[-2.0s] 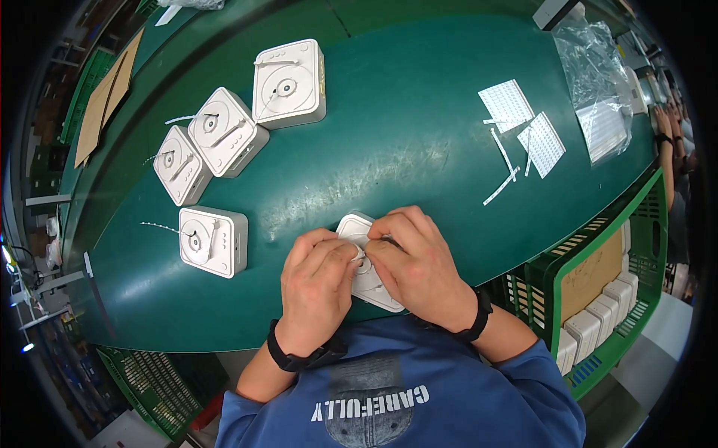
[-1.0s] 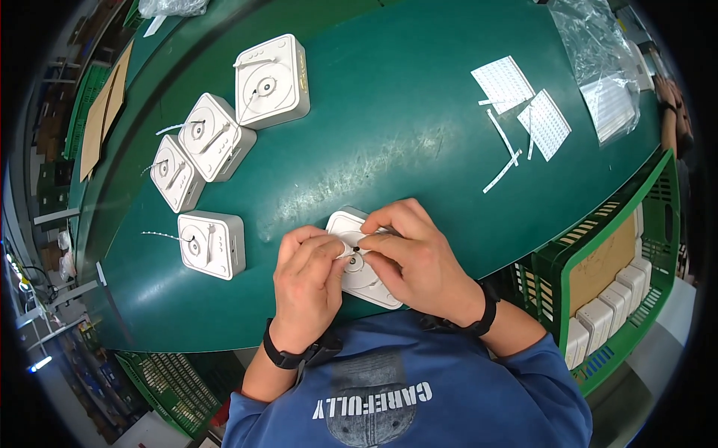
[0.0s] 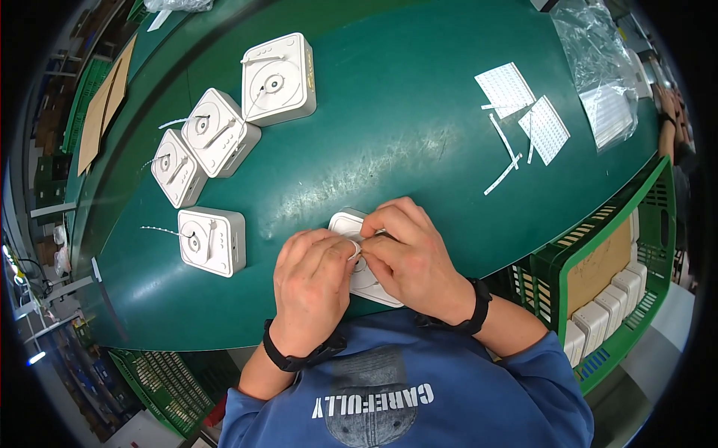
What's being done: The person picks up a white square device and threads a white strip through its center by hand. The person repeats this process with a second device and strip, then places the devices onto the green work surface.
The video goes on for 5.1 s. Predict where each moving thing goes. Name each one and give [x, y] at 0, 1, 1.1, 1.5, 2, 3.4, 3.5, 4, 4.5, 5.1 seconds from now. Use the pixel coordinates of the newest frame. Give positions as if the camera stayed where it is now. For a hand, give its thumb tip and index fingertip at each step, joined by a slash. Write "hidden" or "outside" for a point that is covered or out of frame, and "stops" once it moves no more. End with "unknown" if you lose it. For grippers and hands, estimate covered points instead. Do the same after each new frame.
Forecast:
thin white strip: [357, 249] [374, 246] [374, 244] [381, 239] [387, 234] [357, 247] [355, 244] [352, 248] [353, 250] [349, 241]
left hand: [347, 255]/[348, 247] [366, 276]/[336, 245] [371, 276]/[341, 246] [374, 277]/[346, 243] [376, 276]/[345, 241] [346, 260]/[351, 249] [347, 258]/[350, 249] [346, 258]/[349, 249] [341, 255]/[343, 248] [342, 254]/[343, 242]
right hand: [371, 253]/[368, 249] [384, 247]/[379, 239] [383, 245]/[379, 237] [390, 246]/[382, 236] [387, 245]/[379, 237] [372, 249]/[365, 243] [372, 247]/[366, 241] [371, 258]/[364, 244] [374, 261]/[368, 246] [363, 244]/[367, 239]

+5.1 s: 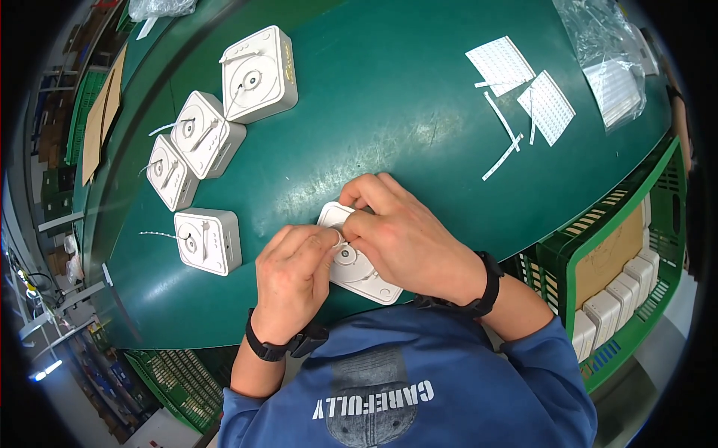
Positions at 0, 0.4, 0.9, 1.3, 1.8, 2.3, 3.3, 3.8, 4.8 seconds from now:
right hand: [355, 239]/[358, 233] [362, 247]/[364, 244] [368, 255]/[359, 246] [360, 249]/[355, 243] [363, 258]/[356, 248] [360, 258]/[358, 251] [363, 254]/[357, 243] [363, 251]/[356, 247] [371, 251]/[365, 247]

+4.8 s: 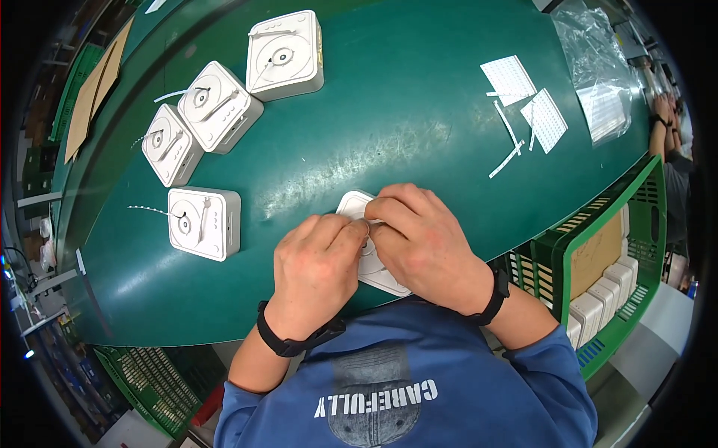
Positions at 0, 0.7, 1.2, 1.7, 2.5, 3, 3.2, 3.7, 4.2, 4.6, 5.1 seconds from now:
thin white strip: hidden [362, 232] [361, 231] [350, 235] [355, 240] [350, 243] [351, 244] [355, 236] stops
left hand: [355, 239]/[360, 229] [350, 240]/[354, 233] [350, 240]/[355, 234] [345, 248]/[348, 236] [348, 250]/[346, 245] [344, 252]/[345, 246] [346, 252]/[345, 249] [350, 245]/[344, 242] [351, 243]/[346, 238] [350, 244]/[346, 242] [351, 243]/[345, 236]

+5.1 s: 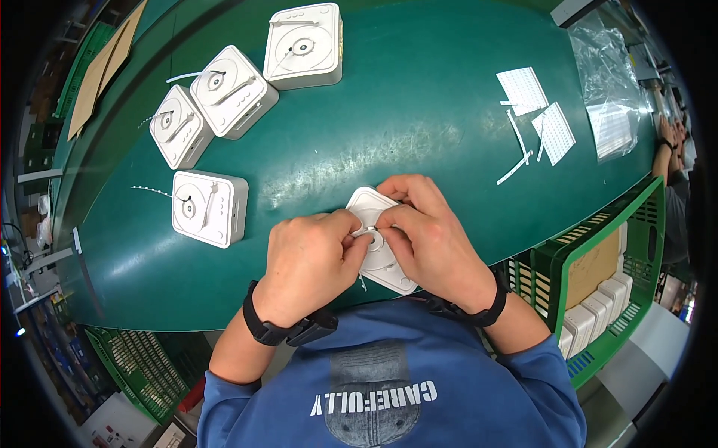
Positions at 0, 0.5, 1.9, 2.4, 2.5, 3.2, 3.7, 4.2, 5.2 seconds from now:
right hand: [388, 232]/[384, 225] [386, 229]/[385, 220] [383, 236]/[383, 231] [384, 239]/[383, 230] [384, 239]/[383, 230] [384, 250]/[382, 233] [386, 241]/[382, 225] [378, 231]/[379, 227] [386, 240]/[382, 231]

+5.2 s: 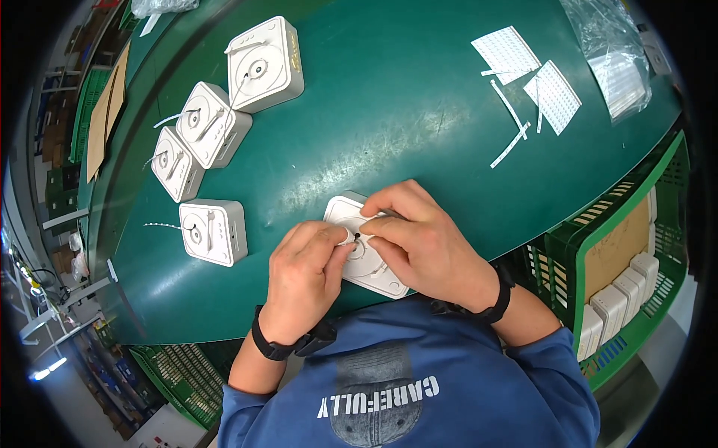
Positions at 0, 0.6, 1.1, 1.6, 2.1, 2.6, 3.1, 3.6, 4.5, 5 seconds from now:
thin white strip: [348, 236] [349, 240] [348, 237] [337, 237] [366, 229] [391, 206] [405, 212] [416, 232] [413, 247] [407, 249]
left hand: [347, 245]/[341, 236] [347, 247]/[342, 237] [346, 247]/[342, 234] [331, 273]/[328, 233] [366, 247]/[353, 235] [370, 238]/[361, 229] [376, 236]/[368, 225] [372, 238]/[362, 227] [369, 248]/[353, 236] [373, 247]/[351, 235]
right hand: [373, 243]/[367, 235] [362, 234]/[362, 229] [369, 240]/[367, 238] [377, 233]/[373, 227] [381, 236]/[377, 230] [382, 238]/[378, 227] [385, 235]/[382, 227] [391, 231]/[385, 224] [388, 232]/[375, 226] [390, 235]/[375, 224]

